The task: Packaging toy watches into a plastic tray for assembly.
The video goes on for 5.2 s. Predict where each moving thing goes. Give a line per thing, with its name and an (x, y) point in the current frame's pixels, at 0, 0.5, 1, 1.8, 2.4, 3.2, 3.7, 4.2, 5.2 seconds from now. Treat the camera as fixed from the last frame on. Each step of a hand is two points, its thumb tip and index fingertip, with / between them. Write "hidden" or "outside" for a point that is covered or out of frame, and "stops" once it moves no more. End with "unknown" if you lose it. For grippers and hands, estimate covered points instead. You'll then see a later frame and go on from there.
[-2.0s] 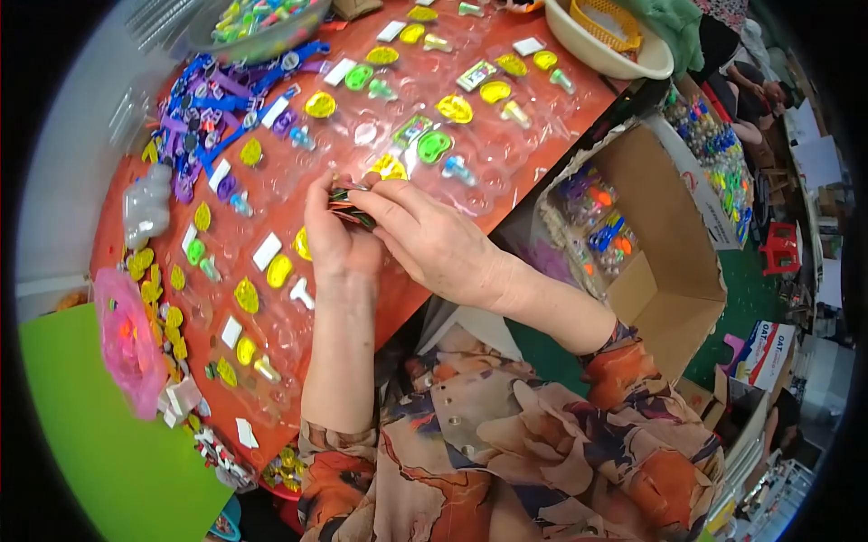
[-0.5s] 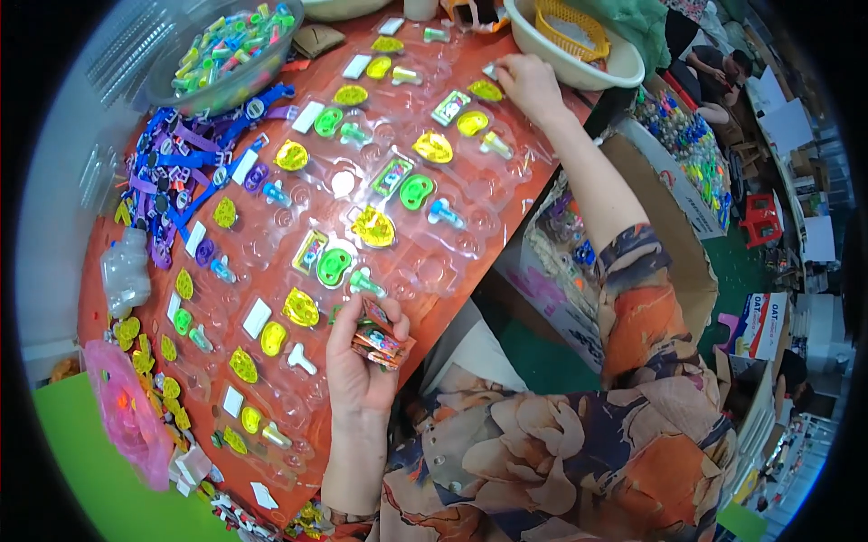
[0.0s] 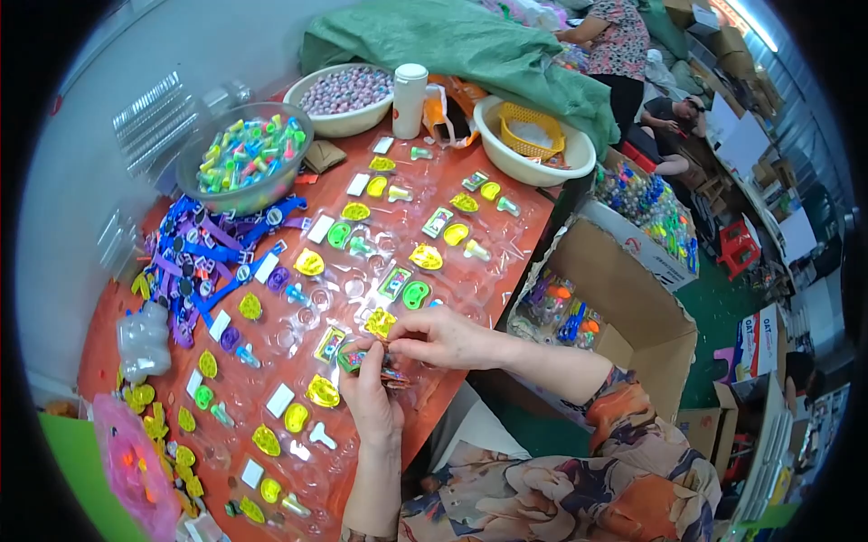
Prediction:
bunch of small candy packets: (372, 363) (356, 365) (352, 367) (364, 362) (317, 413) (325, 417) (328, 408) stops
small orange candy packet: hidden (365, 327) (389, 134) (370, 150) (370, 150) (370, 150) (370, 150) hidden hidden
small green candy packet: hidden (348, 365) (344, 362) (356, 355) (359, 171) (351, 185) stops
small green candy packet: hidden hidden hidden hidden (313, 378) (309, 268) (315, 234) (323, 224) (321, 223)
left hand: (375, 347)/(370, 342) (370, 348)/(360, 338) (368, 352)/(361, 335) (378, 350)/(377, 346) (322, 392)/(325, 388) (324, 393)/(325, 376) (305, 388)/(325, 370) (306, 384)/(334, 373) (307, 385)/(315, 362)
right hand: (397, 352)/(391, 341) (377, 332)/(372, 323) (394, 138)/(397, 135) (370, 348)/(361, 339) (362, 172)/(363, 166) (330, 267)/(326, 262) (334, 240)/(326, 231) (331, 220)/(335, 214) (336, 216)/(327, 210)

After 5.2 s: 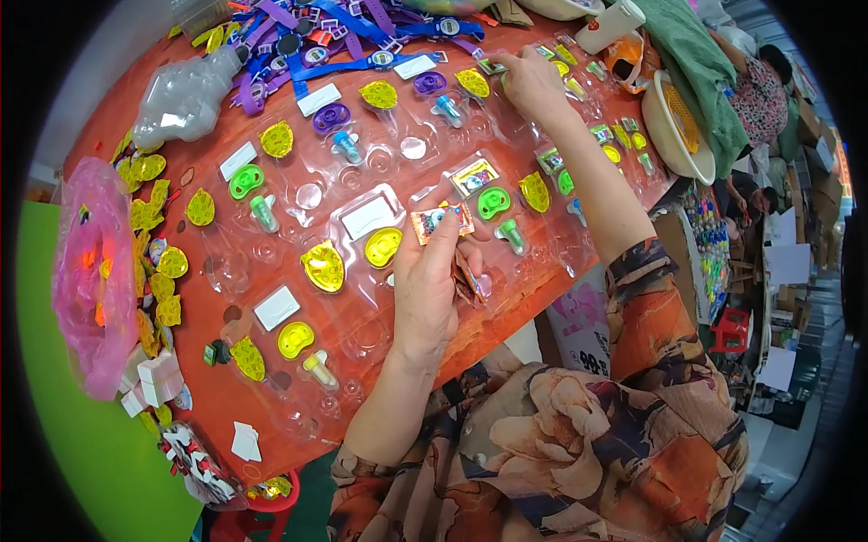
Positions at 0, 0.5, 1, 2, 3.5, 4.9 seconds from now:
bunch of small candy packets: (456, 255) (439, 262) (447, 263) (406, 236) (398, 226) (292, 362)
small orange candy packet: (442, 222) (413, 209) (432, 57) hidden (414, 67) (414, 67)
small orange candy packet: hidden hidden hidden (409, 203) (319, 98) (319, 98)
small orange candy packet: hidden hidden hidden hidden (404, 183) (237, 162)
left hand: (446, 214)/(458, 192) (414, 204)/(422, 187) (400, 202)/(434, 194) (341, 198)/(392, 193) (368, 192)/(366, 187) (273, 327)/(264, 318)
right hand: (510, 68)/(498, 58) (454, 203)/(444, 202) (442, 45)/(445, 41) (433, 208)/(424, 193) (409, 184)/(403, 169) (287, 322)/(282, 312)

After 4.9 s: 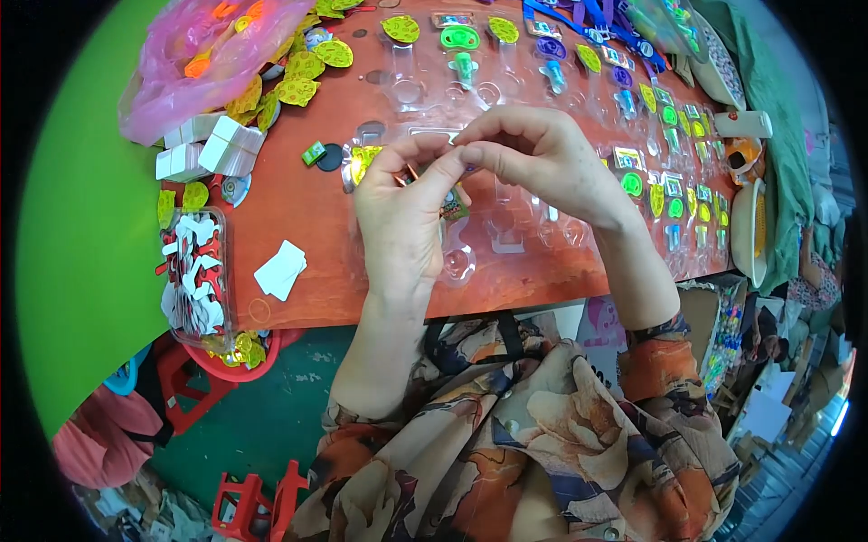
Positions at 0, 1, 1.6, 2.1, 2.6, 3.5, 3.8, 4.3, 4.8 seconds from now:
bunch of small candy packets: (437, 194) (416, 299) (435, 257) (478, 274) (497, 263) (629, 233) (612, 268) (660, 274) (772, 244)
small orange candy packet: (454, 141) (441, 135) (432, 143) stops
small green candy packet: hidden (439, 276) (457, 237) (550, 126) (547, 133) stops
left hand: (450, 148)/(438, 138) (415, 253)/(392, 231) (425, 213)/(407, 206) (480, 232)/(483, 209) (503, 229)/(489, 208) (599, 216)/(597, 210) (612, 206)/(619, 224) (667, 223)/(668, 251) (673, 303)/(678, 284)
right hand: (472, 151)/(461, 144) (463, 125)/(466, 108) (472, 231)/(467, 211) (567, 113)/(561, 103) (555, 125)/(560, 117) (638, 252)/(634, 246) (613, 298)/(626, 286) (653, 294)/(674, 272) (766, 255)/(772, 250)

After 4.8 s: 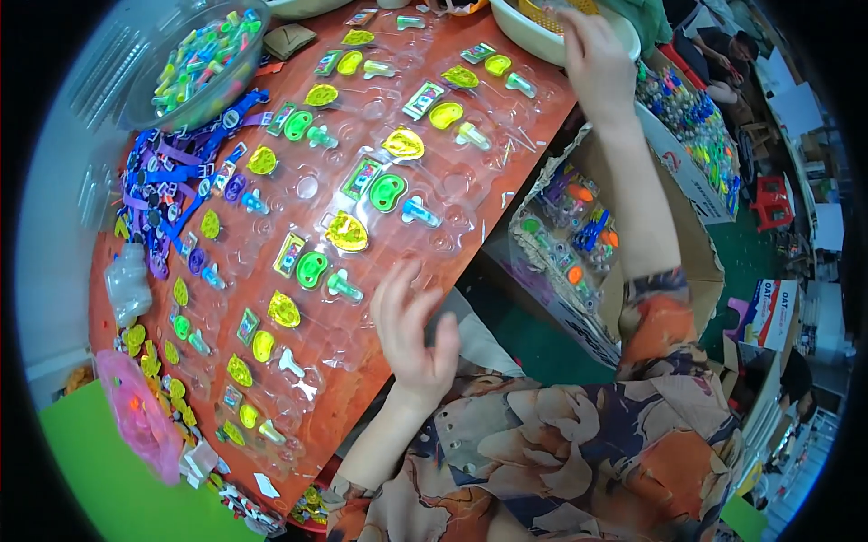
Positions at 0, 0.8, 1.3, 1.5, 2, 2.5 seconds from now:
left hand: (454, 314)/(438, 289) (459, 318)/(423, 296) (459, 350)/(442, 346) (402, 405)/(393, 411) (339, 406)/(310, 407) (314, 477)/(302, 481)
right hand: (567, 33)/(565, 18) (482, 48)/(482, 42) (472, 44)/(466, 43) (367, 202)/(348, 188) (327, 392)/(301, 369) (350, 437)/(323, 449)

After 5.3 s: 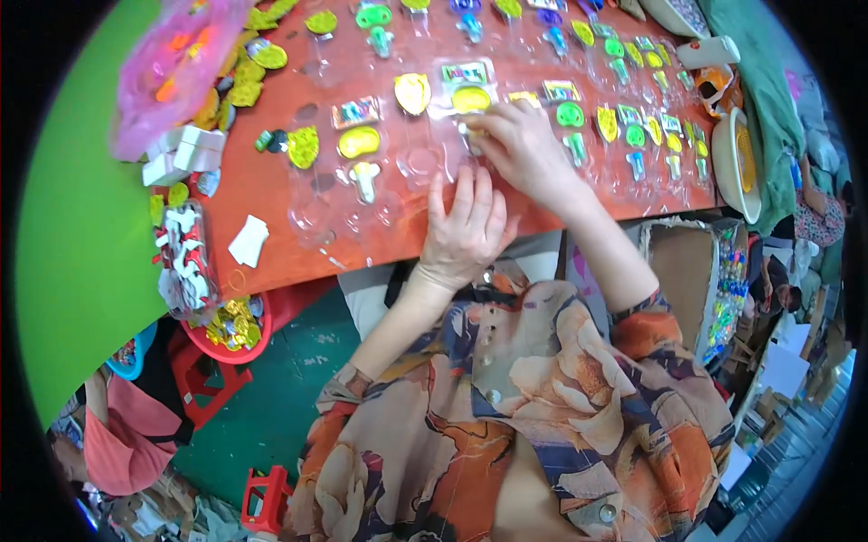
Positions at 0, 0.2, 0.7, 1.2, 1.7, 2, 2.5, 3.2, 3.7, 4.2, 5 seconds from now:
left hand: (509, 218)/(493, 192) (511, 220)/(496, 196) (499, 227)/(500, 215) (498, 223)/(497, 209) (494, 219)/(493, 206) (493, 223)/(493, 210) (493, 226)/(496, 214) (494, 228)/(495, 217) (497, 226)/(497, 211) (449, 223)/(450, 209) outside
right hand: (481, 141)/(476, 126) (502, 151)/(495, 129) (519, 189)/(528, 162) (516, 186)/(526, 161) (514, 189)/(521, 168) (511, 192)/(519, 170) (514, 194)/(522, 171) (519, 191)/(526, 171) (518, 190)/(522, 170) (526, 187)/(531, 163) (527, 185)/(530, 166)

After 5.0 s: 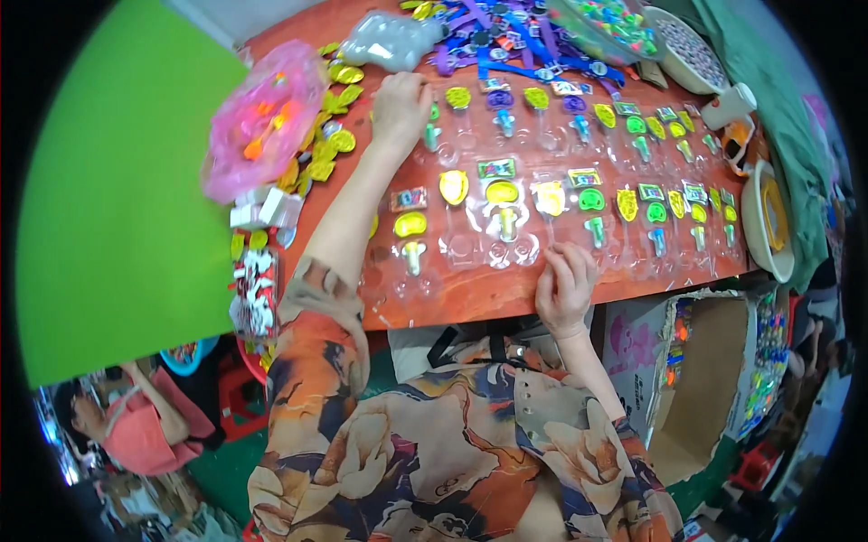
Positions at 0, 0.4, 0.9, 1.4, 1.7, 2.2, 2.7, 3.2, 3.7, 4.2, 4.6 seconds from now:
purple toy watch: hidden (447, 34) (447, 34) (437, 52) (473, 95) (605, 311) (687, 373) (646, 355) (629, 332) (607, 303) (577, 348)
left hand: (433, 90)/(430, 84) (422, 65)/(404, 41) (405, 55)/(399, 39) (435, 45)/(435, 50) (455, 81)/(471, 85) (552, 268)/(555, 244) (642, 332)/(653, 317) (609, 328)/(614, 315) (596, 305)/(601, 287) (559, 282)/(563, 273) (547, 301)/(564, 308)
right hand: (553, 268)/(554, 252) (551, 279)/(551, 260) (550, 277)/(549, 258) (547, 281)/(547, 262) (553, 281)/(556, 260) (580, 316)/(630, 294) (643, 372)/(672, 368) (616, 352)/(643, 328) (644, 316)/(646, 297) (664, 324)/(655, 299) (619, 319)/(597, 310)

